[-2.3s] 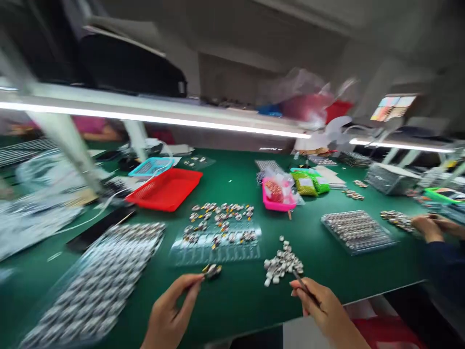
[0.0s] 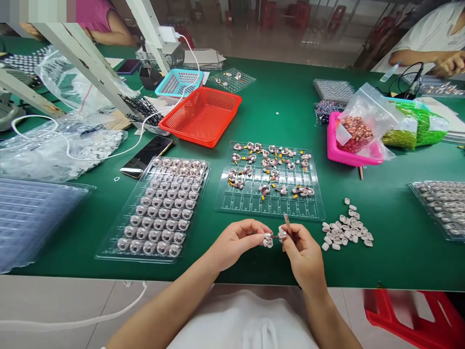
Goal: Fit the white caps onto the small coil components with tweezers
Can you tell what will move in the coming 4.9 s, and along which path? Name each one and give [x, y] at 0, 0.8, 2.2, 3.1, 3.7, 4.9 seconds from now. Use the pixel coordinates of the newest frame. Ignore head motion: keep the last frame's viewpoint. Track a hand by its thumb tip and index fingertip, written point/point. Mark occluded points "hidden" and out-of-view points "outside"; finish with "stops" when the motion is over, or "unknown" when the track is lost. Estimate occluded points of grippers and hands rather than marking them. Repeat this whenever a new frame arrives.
metal tweezers: [288, 227] [290, 252] [290, 245] [289, 245] [299, 240] [275, 270]
small white coil component with yellow tab: [282, 234] [278, 241] [277, 260] [275, 260] [277, 248] [267, 255]
small white coil component with yellow tab: [268, 239] [265, 227] stops
left hand: [266, 236]/[264, 241] [277, 252]/[274, 243] [276, 263]/[289, 259] [272, 262]/[286, 261] [273, 263]/[273, 239] [267, 261]/[267, 251]
right hand: [282, 232]/[281, 230] [280, 245]/[280, 242] [281, 258]/[276, 264] [279, 259]/[276, 265] [283, 247]/[279, 252] [274, 257]/[271, 256]

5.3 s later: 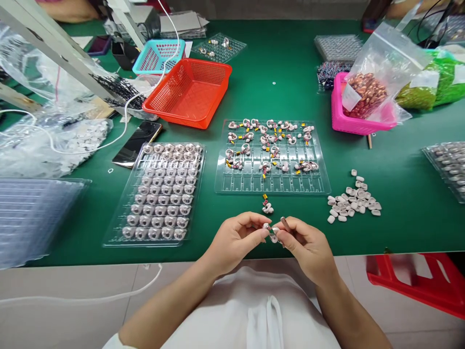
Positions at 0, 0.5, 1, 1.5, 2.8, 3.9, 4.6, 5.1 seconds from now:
metal tweezers: [287, 227] [288, 224] [285, 230] [286, 233] [283, 231] [284, 233] [288, 237] [291, 239]
left hand: [272, 232]/[272, 226] [271, 226]/[270, 223] [268, 231]/[268, 226] [268, 234]/[271, 233] [268, 233]/[275, 234] [267, 229]/[275, 221] stops

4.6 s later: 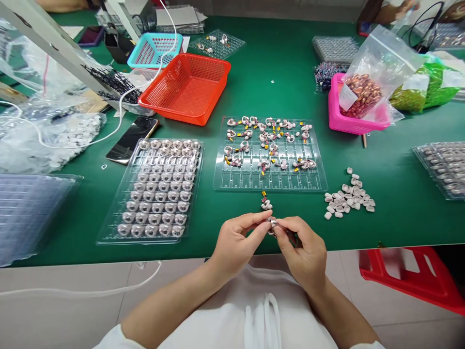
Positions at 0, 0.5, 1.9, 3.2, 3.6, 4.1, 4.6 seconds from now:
small white coil component with yellow tab: [272, 226] [273, 224] [273, 230] [275, 234] [276, 233] [274, 233] [272, 236]
left hand: [270, 225]/[274, 215] [271, 225]/[277, 217] [273, 231]/[276, 227] [276, 237]/[274, 235] [273, 234]/[274, 232] [273, 233]/[275, 232] [273, 238]/[275, 236]
right hand: [279, 229]/[275, 224] [279, 229]/[276, 227] [277, 234]/[274, 232] [277, 234]/[275, 234] [278, 232]/[275, 232] [276, 233]/[274, 232] [277, 237]/[271, 237]

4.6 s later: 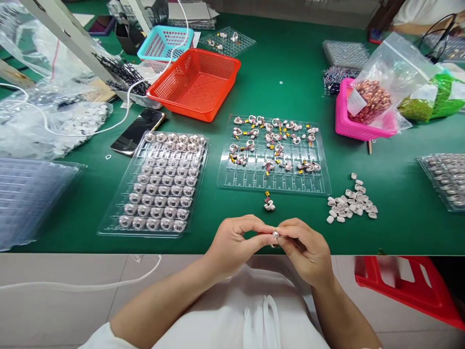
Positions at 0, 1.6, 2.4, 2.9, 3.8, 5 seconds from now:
metal tweezers: [292, 239] [298, 246] [290, 231] [289, 227] [294, 226] [286, 228]
left hand: [277, 238]/[278, 237] [280, 243]/[277, 233] [283, 228]/[284, 228] [265, 233]/[287, 233] [277, 229]/[282, 222] [282, 227]/[279, 226]
right hand: [280, 238]/[275, 238] [287, 240]/[278, 235] [278, 238]/[278, 235] [283, 230]/[282, 238] [286, 226]/[283, 228] [282, 230]/[279, 230]

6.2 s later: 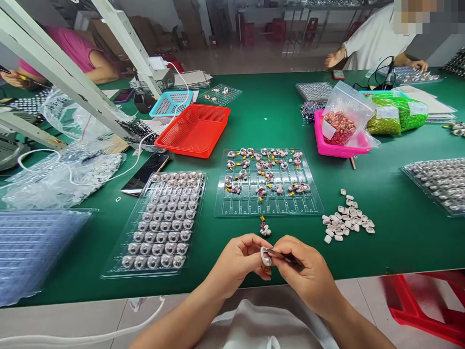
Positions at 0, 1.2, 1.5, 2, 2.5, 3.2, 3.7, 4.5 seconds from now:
metal tweezers: [283, 257] [278, 264] [280, 248] [275, 240] [273, 243] [267, 242] [280, 257] [276, 258]
small white coil component with yellow tab: [266, 257] [268, 261] [270, 250] [270, 247] [265, 246] [265, 250] stops
left hand: [277, 258]/[271, 253] [278, 263]/[268, 255] [271, 252]/[273, 247] [263, 252]/[272, 250] [259, 252]/[268, 251] [261, 254]/[267, 253] [263, 258]/[266, 256] [261, 259]/[267, 253]
right hand: [276, 259]/[271, 263] [279, 267]/[274, 271] [270, 249]/[273, 257] [270, 248]/[271, 255] [267, 247]/[270, 255] [267, 252]/[265, 258] [271, 259]/[266, 260] [274, 260]/[266, 258]

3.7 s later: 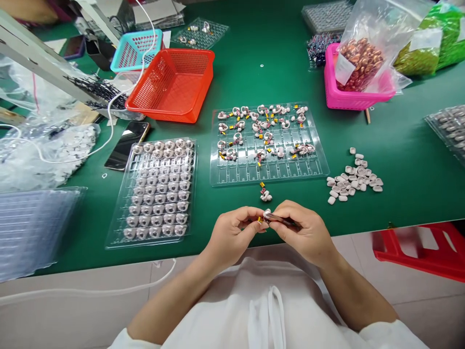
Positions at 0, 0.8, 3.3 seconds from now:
metal tweezers: [282, 220] [277, 222] [265, 243]
left hand: [264, 223]/[267, 220] [262, 223]/[268, 218] [276, 221]/[271, 211]
right hand: [272, 223]/[267, 224] [275, 224]/[267, 223] [279, 238]/[268, 228]

